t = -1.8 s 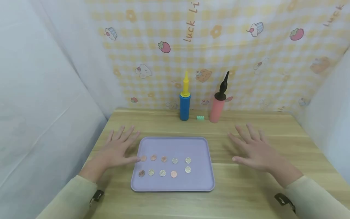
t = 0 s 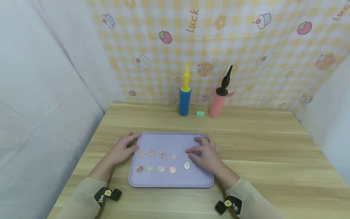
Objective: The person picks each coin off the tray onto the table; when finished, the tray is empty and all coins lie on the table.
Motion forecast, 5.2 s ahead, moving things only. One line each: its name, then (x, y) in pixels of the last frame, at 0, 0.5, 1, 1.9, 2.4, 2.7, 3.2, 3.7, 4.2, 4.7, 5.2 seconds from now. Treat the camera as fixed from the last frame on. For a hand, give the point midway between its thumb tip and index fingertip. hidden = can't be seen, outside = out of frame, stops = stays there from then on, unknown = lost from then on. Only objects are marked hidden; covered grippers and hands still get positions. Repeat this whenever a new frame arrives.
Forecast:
silver coin: (188, 155) (189, 154) (191, 155) (190, 156) (187, 157) (185, 158) (188, 158) (189, 153) (193, 152) (208, 142) (213, 142)
right hand: (186, 156) (187, 157) (188, 159) (188, 159) (184, 159) (183, 161) (183, 160) (185, 156) (188, 155) (204, 144) (210, 142)

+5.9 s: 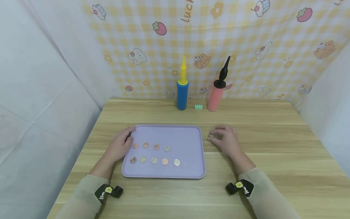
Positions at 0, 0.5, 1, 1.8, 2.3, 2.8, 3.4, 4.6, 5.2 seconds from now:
right hand: (209, 137) (208, 136) (206, 136) (193, 140) (175, 162) (174, 167) (177, 167) (175, 167) (175, 165)

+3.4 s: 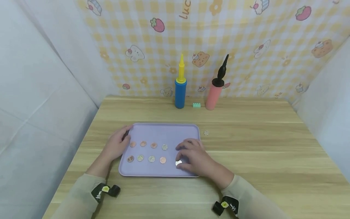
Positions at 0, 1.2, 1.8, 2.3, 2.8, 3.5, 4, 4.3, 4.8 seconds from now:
silver coin: (178, 162) (177, 162) (177, 161) (178, 162) (188, 150) (206, 147) (208, 152) stops
right hand: (175, 166) (173, 166) (173, 164) (174, 166) (183, 153) (202, 149) (205, 155) stops

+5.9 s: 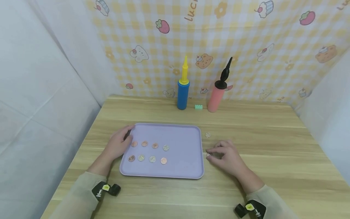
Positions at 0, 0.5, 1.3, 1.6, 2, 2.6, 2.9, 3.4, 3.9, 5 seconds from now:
copper coin: (164, 161) (164, 161) (164, 161) (164, 161) (164, 161) (165, 158) (165, 157) (166, 161) (166, 161) (166, 151)
right hand: (206, 156) (207, 152) (185, 151) (177, 151) (168, 152) (161, 159) (161, 160) (162, 164) (161, 164) (161, 152)

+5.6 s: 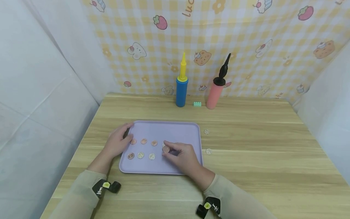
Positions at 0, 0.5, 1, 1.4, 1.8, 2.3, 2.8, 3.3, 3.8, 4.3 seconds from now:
copper coin: (166, 149) (166, 151) (168, 150) (180, 143) (197, 138) (218, 131) (221, 132) (221, 132) (220, 132) hidden
right hand: (161, 150) (160, 153) (162, 152) (174, 145) (192, 140) (214, 131) stops

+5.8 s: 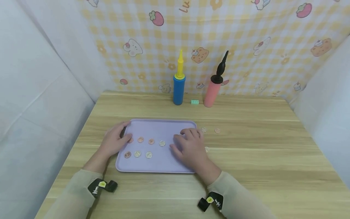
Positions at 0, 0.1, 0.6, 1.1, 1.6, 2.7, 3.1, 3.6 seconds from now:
silver coin: (162, 143) (162, 143) (162, 143) (163, 148) stops
right hand: (171, 143) (168, 143) (158, 148) (160, 149) (160, 148) (162, 151) (158, 152) (158, 152)

